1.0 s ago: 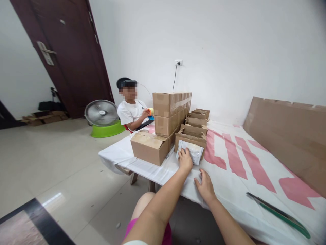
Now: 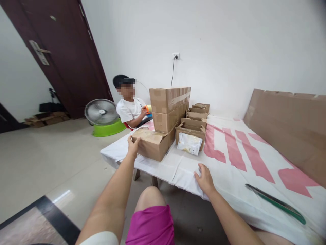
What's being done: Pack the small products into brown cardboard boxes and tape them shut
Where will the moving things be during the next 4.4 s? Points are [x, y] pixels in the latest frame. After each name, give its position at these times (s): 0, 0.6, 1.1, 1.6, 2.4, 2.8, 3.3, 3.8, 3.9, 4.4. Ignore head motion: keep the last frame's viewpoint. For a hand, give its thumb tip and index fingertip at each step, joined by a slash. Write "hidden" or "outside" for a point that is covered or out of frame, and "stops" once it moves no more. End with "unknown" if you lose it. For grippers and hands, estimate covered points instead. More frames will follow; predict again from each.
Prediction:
taped brown cardboard box: [151, 144] [186, 166] [232, 181] stops
small blue and white sticker: hidden hidden [173, 155] [175, 153] [176, 159] [181, 170] [186, 175] stops
left hand: [138, 136]/[131, 135] [171, 157]/[166, 147] [192, 162]/[194, 161] [173, 158]/[177, 158] [175, 158]/[174, 157] [181, 169]/[180, 167] [185, 177]/[188, 171] [185, 176]/[187, 172] [184, 177]/[187, 173] [184, 178]/[186, 175]
right hand: [196, 171]/[197, 164] [208, 174]/[207, 164] [264, 188]/[254, 183] [259, 187]/[252, 182] [220, 221]/[216, 209] [207, 209]/[204, 206] [206, 211]/[204, 212] [205, 213]/[202, 214] stops

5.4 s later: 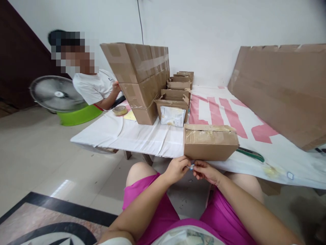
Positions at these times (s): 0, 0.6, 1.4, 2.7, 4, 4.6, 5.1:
small blue and white sticker: [192, 167] [191, 165] [191, 166] hidden [195, 177] [194, 180] [135, 129]
small blue and white sticker: [290, 176] [290, 176] [290, 176] [290, 173] [196, 178] [195, 180] [135, 129]
left hand: [188, 166]/[191, 168] [190, 166]/[187, 163] [191, 168]/[188, 165] [195, 178]/[196, 178] [199, 184]/[195, 176] [193, 183]/[194, 178] [136, 121]/[136, 122]
right hand: [192, 167]/[195, 169] [191, 167]/[194, 170] [193, 168]/[195, 169] [291, 172]/[289, 173] [197, 180]/[200, 180] [195, 182]/[195, 179] [194, 185]/[194, 187]

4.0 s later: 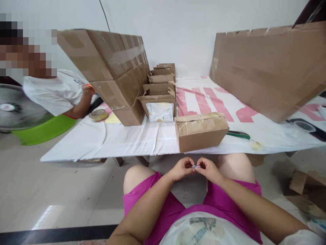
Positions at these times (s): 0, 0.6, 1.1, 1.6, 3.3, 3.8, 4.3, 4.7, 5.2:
small blue and white sticker: [193, 167] [193, 169] [121, 132] hidden hidden hidden hidden hidden hidden
small blue and white sticker: [195, 167] [194, 169] [121, 132] hidden hidden hidden hidden hidden hidden
crumpled clear tape scrap: [256, 145] [256, 145] [256, 145] [256, 145] [267, 156] hidden hidden hidden hidden
left hand: [198, 172]/[193, 166] [192, 172]/[192, 168] [121, 124]/[121, 125] [118, 122]/[116, 120] [172, 135]/[171, 135] [174, 136]/[172, 136] [173, 134]/[172, 135] [173, 137]/[170, 128] [184, 139]/[182, 131]
right hand: [195, 169]/[198, 168] [194, 171]/[193, 168] [193, 174]/[193, 176] [192, 178]/[191, 179] [270, 157]/[263, 158] unknown

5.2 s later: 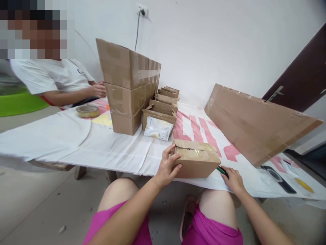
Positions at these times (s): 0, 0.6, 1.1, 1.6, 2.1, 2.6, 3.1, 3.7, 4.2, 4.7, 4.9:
taped brown cardboard box: [196, 160] [196, 161] [195, 160] [196, 160] [196, 160] [196, 159] [196, 160] [195, 160] [197, 161] [201, 169] [202, 166]
green utility knife: [222, 171] [203, 147] [193, 145] [206, 148] [223, 149] [236, 163] [232, 182] stops
left hand: [179, 164]/[181, 156] [179, 164]/[180, 156] [179, 165]/[180, 155] [179, 165]/[180, 156] [179, 164]/[181, 155] [179, 164]/[181, 155] [179, 164]/[176, 149] [175, 166]/[184, 160] [176, 177]/[170, 145] [183, 191]/[176, 150] [182, 187]/[176, 150]
right hand: [223, 173]/[221, 167] [214, 152]/[208, 143] [207, 145]/[198, 145] [219, 147]/[209, 148] [237, 149]/[225, 148] [241, 167]/[238, 160] [228, 159]/[223, 155] [210, 171]/[206, 162] [205, 176]/[209, 177] [207, 186]/[206, 169] [212, 173]/[213, 153]

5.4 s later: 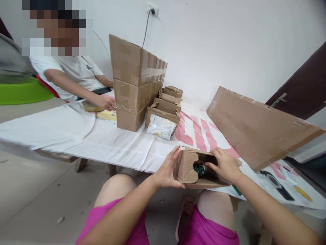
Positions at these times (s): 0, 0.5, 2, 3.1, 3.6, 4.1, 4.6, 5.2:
taped brown cardboard box: [204, 168] [206, 168] [204, 162] [206, 166] [208, 169] [179, 139] [176, 140] [171, 138]
small green and white carton: [200, 169] [200, 172] [188, 165] [192, 168] [193, 166] [208, 164] [198, 171] [201, 175]
left hand: [185, 190]/[181, 150] [184, 190]/[179, 148] [183, 177]/[178, 148] [184, 181]/[182, 152] [183, 182]/[183, 154] [163, 150]/[154, 132] [159, 152]/[158, 150] [174, 161]/[176, 159]
right hand: [208, 162]/[209, 155] [205, 165]/[202, 156] [188, 165]/[184, 158] [188, 173]/[187, 165] [190, 174]/[191, 162] [204, 173]/[209, 153] [195, 177]/[197, 165] [208, 182]/[212, 171]

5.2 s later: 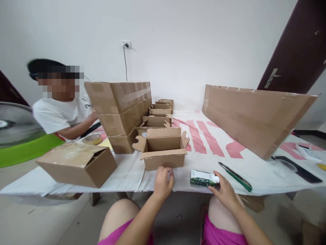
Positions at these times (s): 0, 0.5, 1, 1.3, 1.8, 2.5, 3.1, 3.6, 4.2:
taped brown cardboard box: [163, 150] [163, 150] [163, 150] [163, 150] [159, 149] [158, 145] [159, 138] [159, 133] [158, 131]
small green and white carton: [205, 180] [208, 159] [208, 160] [185, 169] [156, 169] [159, 166] [160, 157] [159, 148] [155, 146]
left hand: [169, 173]/[171, 171] [196, 160]/[196, 150] [208, 175]/[202, 161] [180, 180]/[180, 166] [146, 179]/[144, 164] [158, 174]/[149, 154] [159, 164]/[152, 145] [159, 154]/[153, 139] [156, 151]/[146, 144]
right hand: [211, 186]/[214, 172] [213, 162]/[217, 155] [216, 150]/[213, 150] [190, 159]/[190, 157] [175, 174]/[176, 157] [175, 177]/[173, 162] [174, 177]/[170, 169] [174, 177]/[170, 170] [174, 178]/[171, 171]

